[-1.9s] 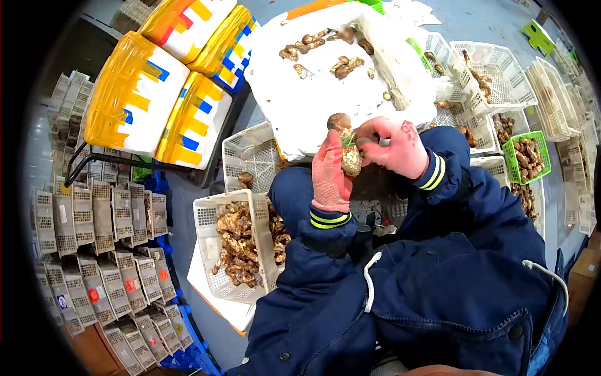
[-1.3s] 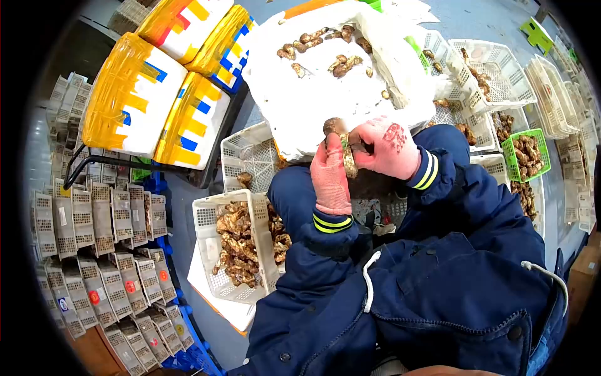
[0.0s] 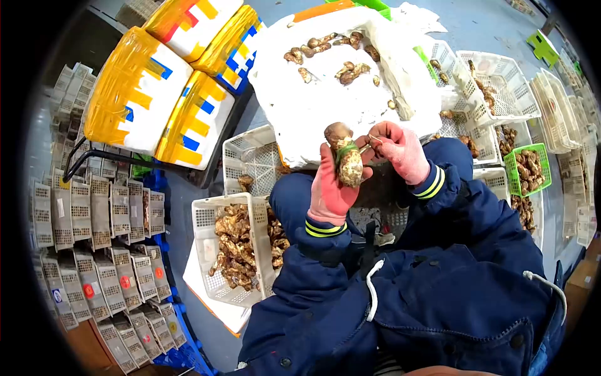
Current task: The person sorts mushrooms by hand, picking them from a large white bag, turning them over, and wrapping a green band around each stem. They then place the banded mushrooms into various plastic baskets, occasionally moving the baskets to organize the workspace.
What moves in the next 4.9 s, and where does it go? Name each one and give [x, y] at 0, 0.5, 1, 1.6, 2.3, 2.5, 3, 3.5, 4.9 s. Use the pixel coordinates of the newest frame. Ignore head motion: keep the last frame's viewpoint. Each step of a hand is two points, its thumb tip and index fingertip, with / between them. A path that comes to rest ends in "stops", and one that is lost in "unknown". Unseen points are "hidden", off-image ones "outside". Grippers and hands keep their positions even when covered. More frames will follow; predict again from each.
large brown-capped mushroom: [346, 153] [341, 148] [305, 149] [326, 151] [349, 157] [353, 158] [357, 160] [356, 159] [354, 153]
green grass band: [347, 150] [341, 144] [309, 151] [328, 153] [349, 157] [352, 155] [356, 158] [360, 162] hidden
left hand: [326, 142]/[352, 132] [339, 156]/[342, 138] [322, 160]/[298, 136] [326, 166]/[331, 138] [336, 157]/[351, 144] [343, 155]/[364, 151] [343, 153]/[367, 150] [350, 158]/[363, 145] [366, 165]/[360, 139]
right hand: [374, 139]/[369, 139] [400, 104]/[392, 110] [526, 88]/[525, 77] [364, 144]/[351, 139] [369, 158]/[365, 147] [370, 161]/[364, 152] [374, 161]/[366, 148] [380, 151]/[377, 141] [384, 149]/[368, 147]

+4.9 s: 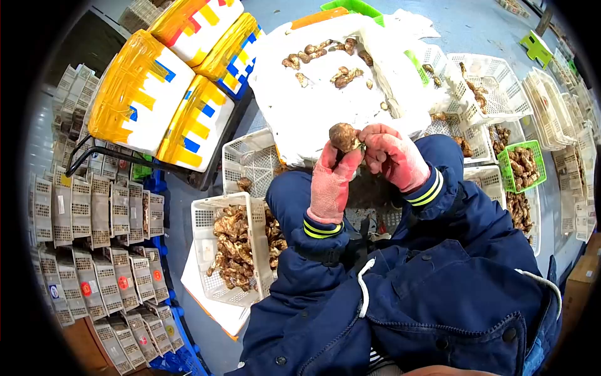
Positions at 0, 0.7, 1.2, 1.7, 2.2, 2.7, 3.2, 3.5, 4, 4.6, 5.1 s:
large brown-capped mushroom: [346, 142] [346, 147] [351, 155] [352, 156] [352, 156] [353, 159] [355, 160] [355, 160] [353, 155] [351, 147] [348, 145]
green grass band: hidden [350, 145] [352, 151] [352, 151] [355, 155] [355, 161] [357, 162] [355, 161] [356, 156] [352, 152] [349, 148]
left hand: [356, 152]/[350, 130] [337, 146]/[347, 134] [341, 151]/[359, 149] [331, 146]/[360, 153] [345, 153]/[365, 158] [346, 158]/[361, 159] [343, 152]/[364, 161] [343, 150]/[362, 159] [346, 150]/[358, 144] [362, 163]/[354, 141] [358, 156]/[342, 139]
right hand: [372, 137]/[358, 137] [377, 144]/[366, 131] [369, 153]/[364, 141] [374, 148]/[367, 138] [368, 155]/[362, 141] [367, 158]/[360, 144] [373, 151]/[367, 141] [373, 158]/[364, 148] [379, 146]/[375, 136] [370, 151]/[369, 145] [374, 144]/[369, 131]

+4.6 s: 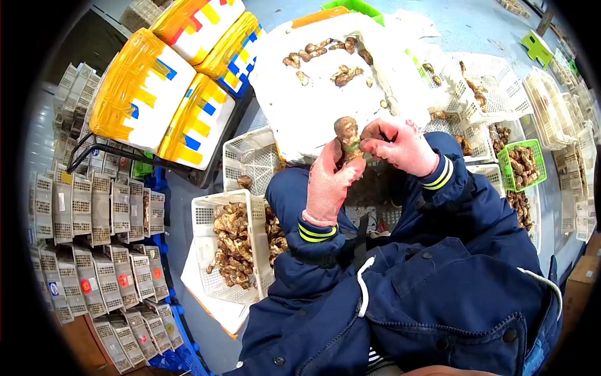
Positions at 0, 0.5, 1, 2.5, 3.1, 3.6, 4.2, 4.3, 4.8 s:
left hand: [361, 158]/[353, 136] [357, 151]/[341, 135] [360, 155]/[348, 140] [352, 155]/[341, 137] [348, 151]/[350, 141] [336, 143]/[354, 138] [334, 141]/[355, 146] [335, 141]/[353, 144] [347, 143]/[358, 147]
right hand: [368, 146]/[367, 140] [372, 139]/[368, 127] [369, 144]/[369, 139] [362, 147]/[358, 131] [368, 135]/[356, 133] [362, 149]/[354, 136] [365, 152]/[358, 138] [364, 153]/[356, 140] [366, 155]/[361, 145]

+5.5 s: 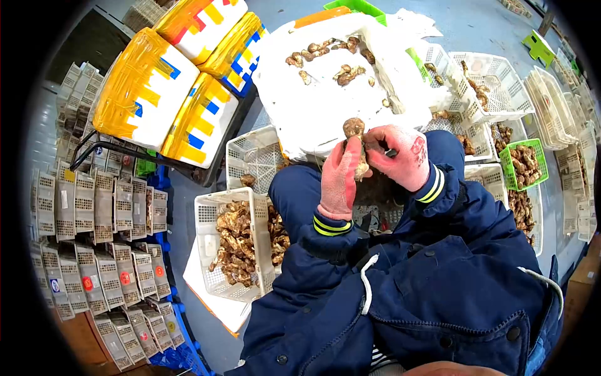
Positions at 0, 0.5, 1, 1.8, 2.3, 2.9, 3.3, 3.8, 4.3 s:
left hand: [355, 138]/[363, 140] [349, 142]/[360, 138] [358, 146]/[363, 138] [355, 144]/[366, 145] [359, 143]/[365, 138] [352, 144]/[362, 139] [356, 141]/[361, 128] [359, 142]/[366, 133] [367, 145]/[370, 133]

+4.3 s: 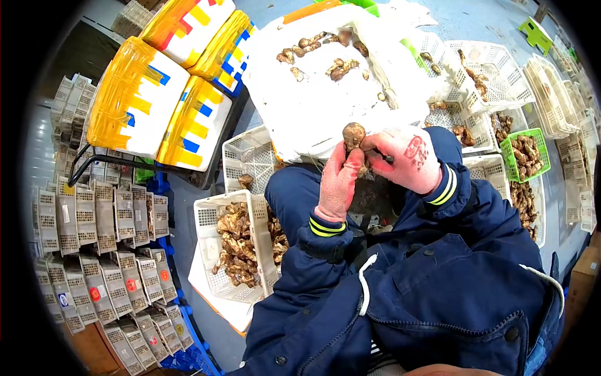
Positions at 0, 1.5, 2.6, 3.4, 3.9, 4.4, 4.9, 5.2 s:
left hand: [360, 148]/[363, 135] [357, 147]/[362, 132] [355, 146]/[364, 135] [360, 147]/[368, 139] [349, 145]/[358, 136] [341, 145]/[355, 137] [349, 146]/[360, 136] [366, 156]/[364, 135]
right hand: [376, 151]/[368, 141] [377, 152]/[374, 140] [370, 151]/[367, 146] [375, 147]/[371, 144] [387, 134]/[375, 127] [392, 120]/[382, 122] [379, 125]/[370, 115] [372, 147]/[367, 138]

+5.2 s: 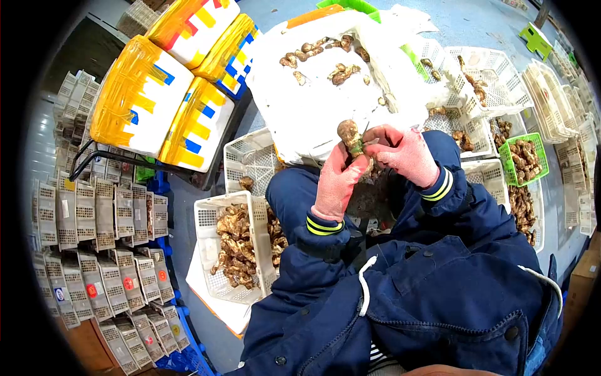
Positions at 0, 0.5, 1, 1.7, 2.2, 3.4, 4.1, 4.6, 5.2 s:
large brown-capped mushroom: [353, 144] [352, 144] [345, 142] [352, 138] [323, 133] [332, 129] [347, 127] [393, 106] [497, 161]
green grass band: [355, 147] [354, 150] [348, 149] [349, 137] [365, 118] hidden hidden hidden hidden
left hand: [366, 156]/[364, 136] [369, 157]/[364, 139] [366, 156]/[359, 140] [330, 145]/[339, 131] [304, 148]/[313, 132] [314, 144]/[339, 134] [357, 144]/[338, 134] [347, 144]/[349, 140] [361, 142]/[366, 143]
right hand: [371, 147]/[367, 139] [367, 148]/[364, 137] [375, 132]/[373, 131] [384, 109]/[378, 112] [401, 91]/[393, 93] [356, 128]/[340, 98] [357, 127]/[346, 94] [400, 109]/[389, 81] [502, 155]/[502, 147]

